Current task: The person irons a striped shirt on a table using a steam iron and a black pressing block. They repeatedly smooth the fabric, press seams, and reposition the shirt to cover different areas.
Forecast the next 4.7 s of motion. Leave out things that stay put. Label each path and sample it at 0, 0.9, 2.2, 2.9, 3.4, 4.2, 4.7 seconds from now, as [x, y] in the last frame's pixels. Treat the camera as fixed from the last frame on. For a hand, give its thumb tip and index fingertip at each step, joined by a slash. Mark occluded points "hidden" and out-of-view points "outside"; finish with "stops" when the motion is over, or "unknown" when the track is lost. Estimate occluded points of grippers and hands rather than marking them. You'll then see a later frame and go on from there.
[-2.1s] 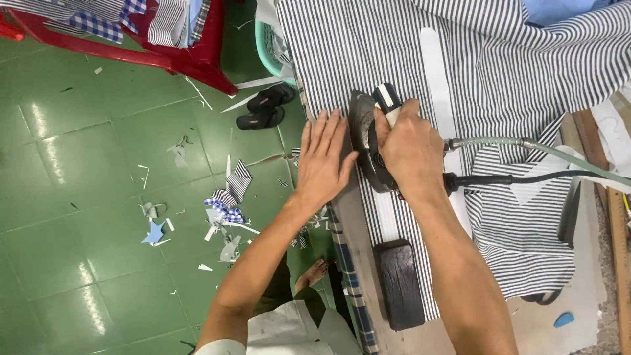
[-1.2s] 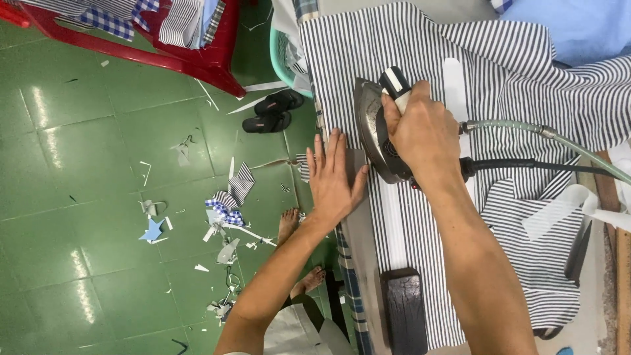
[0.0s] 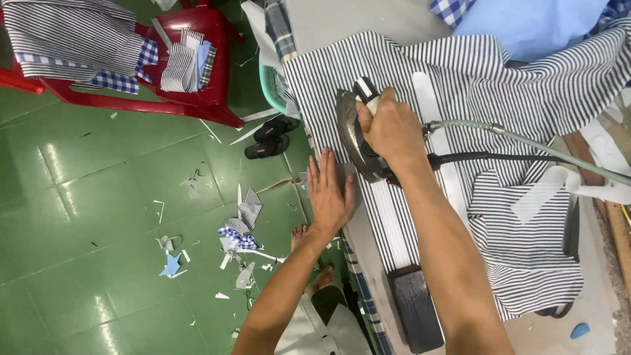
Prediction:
steam iron: [371, 136] [379, 158] [376, 157] [376, 158] [377, 159] [377, 160] [383, 154]
black pressing block: [415, 309] [415, 309] [415, 309] [415, 309] [415, 309] [411, 307] [303, 136]
left hand: [351, 179]/[332, 153] [351, 179]/[332, 153] [349, 179]/[332, 152] [346, 180]/[332, 153] [345, 187]/[327, 160] [421, 321]/[430, 324] [304, 164]/[299, 120]
right hand: [356, 104]/[383, 107] [364, 131]/[391, 136] [362, 127]/[387, 132] [363, 132]/[385, 138] [363, 132]/[385, 138] [367, 128]/[386, 135] [369, 136]/[385, 137]

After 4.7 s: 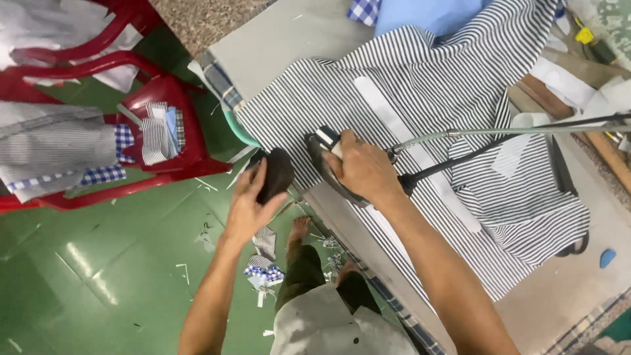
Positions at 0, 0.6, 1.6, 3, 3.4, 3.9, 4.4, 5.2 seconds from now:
steam iron: [347, 168] [399, 227] [471, 318] [474, 321] [475, 323] [475, 321] [475, 321] [464, 309]
black pressing block: [273, 175] [329, 157] [400, 240] [381, 213] [385, 217] [385, 218] [387, 220] [355, 173]
left hand: [284, 198]/[265, 162] [324, 184]/[355, 162] [378, 254]/[413, 231] [362, 220]/[395, 198] [368, 221]/[400, 200] [368, 220]/[400, 202] [370, 222]/[401, 203] [342, 182]/[373, 158]
right hand: [327, 157]/[344, 152] [377, 222]/[395, 219] [460, 316]/[472, 312] [460, 325]/[477, 320] [463, 328]/[479, 321] [463, 327]/[479, 320] [462, 325]/[478, 317] [458, 314]/[466, 288]

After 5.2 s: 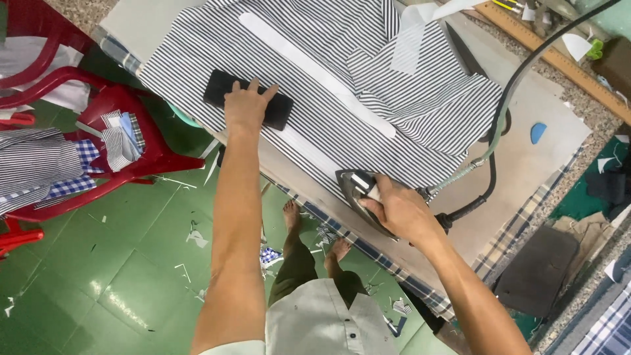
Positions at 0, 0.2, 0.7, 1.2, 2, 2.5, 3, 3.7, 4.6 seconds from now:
steam iron: [381, 204] [377, 197] [355, 175] [279, 119] [335, 165] [442, 238] [501, 218] [492, 219] [492, 219]
black pressing block: [248, 100] [223, 89] [195, 62] [188, 39] [243, 103] [337, 175] [381, 212] [217, 61] [207, 34]
long white interfacing strip: [317, 74] [317, 74] [317, 74] [317, 74] [317, 74] [317, 74] [317, 74] [321, 84] [305, 133]
left hand: [251, 118]/[275, 88] [232, 112]/[247, 71] [219, 73]/[200, 39] [204, 41]/[184, 12] [250, 123]/[267, 93] [340, 204]/[366, 185] [381, 240]/[411, 224] [232, 76]/[232, 41] [301, 116]/[310, 114]
right hand: [364, 203]/[375, 181] [359, 201]/[376, 182] [341, 179]/[359, 173] [262, 120]/[284, 115] [309, 160]/[331, 161] [420, 225]/[434, 231] [508, 221]/[531, 214] [379, 140]/[404, 139] [351, 202]/[360, 188]

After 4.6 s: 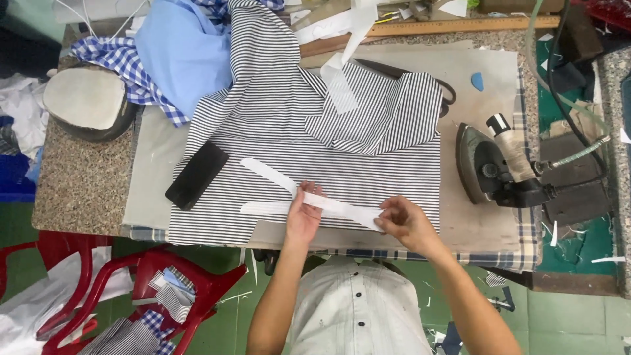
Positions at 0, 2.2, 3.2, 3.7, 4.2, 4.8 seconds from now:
steam iron: [491, 168] [495, 187] [491, 226] [476, 229] [467, 226] [464, 229]
long white interfacing strip: [311, 197] [314, 214] stops
left hand: [299, 187]/[305, 181] [490, 349]/[499, 343] [425, 253]/[408, 218] [426, 253]/[410, 219] [426, 252]/[409, 218] [368, 235]/[349, 208]
right hand: [379, 226]/[378, 211] [489, 178]/[499, 161] [490, 247]/[497, 220] [470, 251]/[479, 223] [458, 248]/[468, 222] [455, 249]/[473, 232]

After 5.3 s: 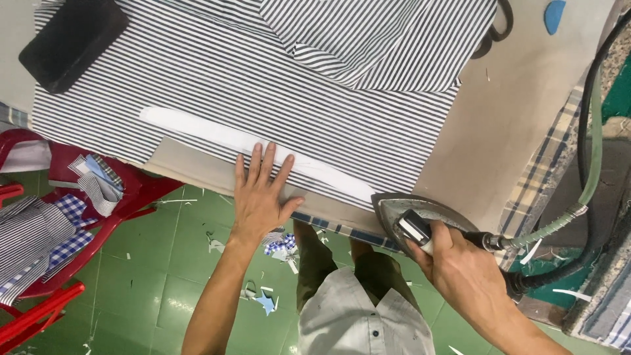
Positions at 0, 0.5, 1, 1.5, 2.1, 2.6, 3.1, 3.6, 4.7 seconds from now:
steam iron: [430, 231] [429, 231] [376, 198] [369, 199] [371, 196] [370, 195] [364, 189] [314, 168] [371, 194]
left hand: [304, 200]/[293, 153] [307, 195]/[292, 154] [309, 196]/[293, 155] [143, 164]/[128, 155] [250, 175]/[234, 141] [254, 176]/[239, 135] [258, 176]/[241, 137] [258, 176]/[242, 136] [223, 195]/[214, 180]
right hand: [409, 247]/[437, 234] [416, 243]/[442, 227] [358, 210]/[380, 189] [382, 250]/[391, 213] [356, 212]/[372, 173] [360, 215]/[378, 185] [351, 212]/[371, 175] [296, 183]/[321, 160] [351, 210]/[378, 194]

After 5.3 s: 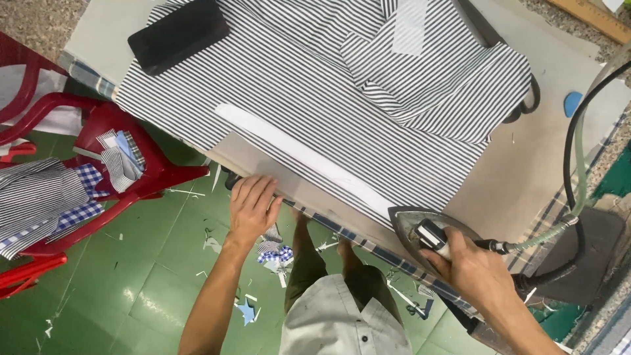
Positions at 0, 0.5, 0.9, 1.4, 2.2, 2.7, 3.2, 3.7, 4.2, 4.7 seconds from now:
steam iron: [439, 243] [398, 208] [388, 202] [388, 202] [362, 182] [361, 182] [356, 179] [327, 158] [321, 156] [322, 155]
black pressing block: [178, 35] [178, 35] [178, 35] [178, 35] [178, 35] [178, 35] [178, 35] [178, 35] [178, 35] [180, 57]
left hand: [282, 194]/[276, 182] [267, 189]/[262, 178] [273, 177]/[267, 165] [282, 164]/[274, 133] [280, 163]/[276, 129] [280, 162]/[277, 129] [280, 161]/[275, 128] [281, 162]/[274, 128] [222, 65]/[195, 27] [203, 72]/[183, 38]
right hand: [426, 254]/[447, 240] [383, 219]/[403, 200] [398, 248]/[410, 207] [398, 238]/[408, 196] [348, 193]/[365, 171] [347, 196]/[367, 172] [342, 190]/[363, 171] [314, 169]/[336, 163] [303, 163]/[324, 149] [300, 164]/[318, 146]

